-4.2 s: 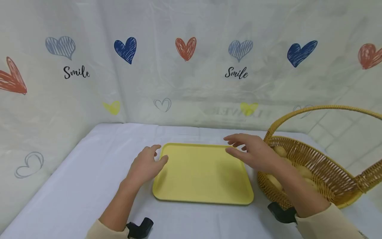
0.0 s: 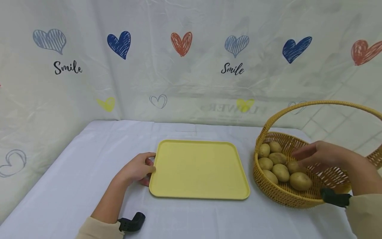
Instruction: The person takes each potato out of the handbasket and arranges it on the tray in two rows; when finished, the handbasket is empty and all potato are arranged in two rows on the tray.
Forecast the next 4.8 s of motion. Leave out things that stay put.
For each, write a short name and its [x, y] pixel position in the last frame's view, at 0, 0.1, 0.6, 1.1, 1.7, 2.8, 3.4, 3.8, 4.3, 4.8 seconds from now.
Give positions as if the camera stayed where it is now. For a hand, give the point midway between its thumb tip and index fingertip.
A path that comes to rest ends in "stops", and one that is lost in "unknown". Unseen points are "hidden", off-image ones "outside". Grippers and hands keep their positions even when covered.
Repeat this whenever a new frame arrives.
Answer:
small round potato: [296, 167] [296, 167] [296, 167] [295, 166] [295, 160] [285, 155] [275, 154] [268, 155] [255, 154] [241, 154]
right hand: [302, 160] [302, 162] [300, 165] [301, 164] [301, 156] [289, 150] [281, 150] [275, 150] [262, 151] [247, 151]

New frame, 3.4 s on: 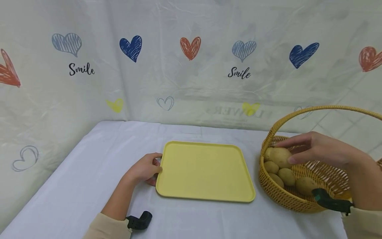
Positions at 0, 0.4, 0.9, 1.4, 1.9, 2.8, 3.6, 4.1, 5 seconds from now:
small round potato: [281, 157] [275, 158] [262, 157] [247, 156] [235, 152] [218, 149] [202, 146] [187, 147] [175, 148]
right hand: [287, 153] [281, 153] [269, 154] [253, 153] [240, 149] [224, 146] [208, 144] [193, 144] [179, 146]

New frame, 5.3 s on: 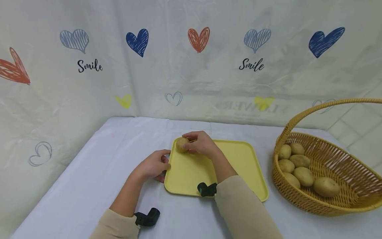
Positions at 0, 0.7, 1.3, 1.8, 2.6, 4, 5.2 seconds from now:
right hand: [187, 142] [189, 141] [194, 139] [200, 137] [215, 133] [258, 128] [310, 140]

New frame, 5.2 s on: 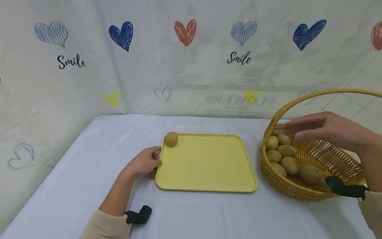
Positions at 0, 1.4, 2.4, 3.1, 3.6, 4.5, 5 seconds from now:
oval yellowish potato: [310, 174] [310, 174] [310, 174] [310, 175] [311, 170] [288, 152] [278, 151]
right hand: [295, 131] [309, 149] [318, 170] [315, 172] [316, 166] [294, 148] [286, 147]

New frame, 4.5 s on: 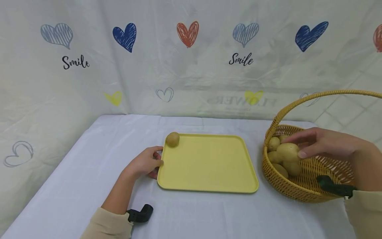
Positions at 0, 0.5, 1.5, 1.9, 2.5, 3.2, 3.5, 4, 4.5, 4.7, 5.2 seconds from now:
oval yellowish potato: [289, 153] [280, 152] [251, 146] [240, 143] [222, 138] [204, 135] [199, 136] [190, 138] [188, 138] stops
right hand: [296, 149] [288, 148] [258, 144] [247, 141] [228, 137] [210, 134] [205, 135] [196, 137] [192, 136] stops

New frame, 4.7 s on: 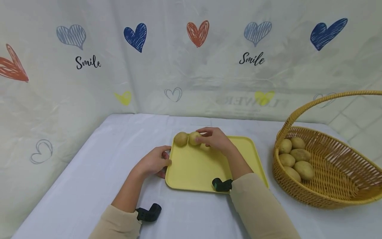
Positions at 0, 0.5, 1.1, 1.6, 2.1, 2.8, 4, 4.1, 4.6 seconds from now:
right hand: [201, 136] [201, 134] [206, 133] [211, 134] [216, 136] [233, 134] [271, 131] [274, 132] [291, 138]

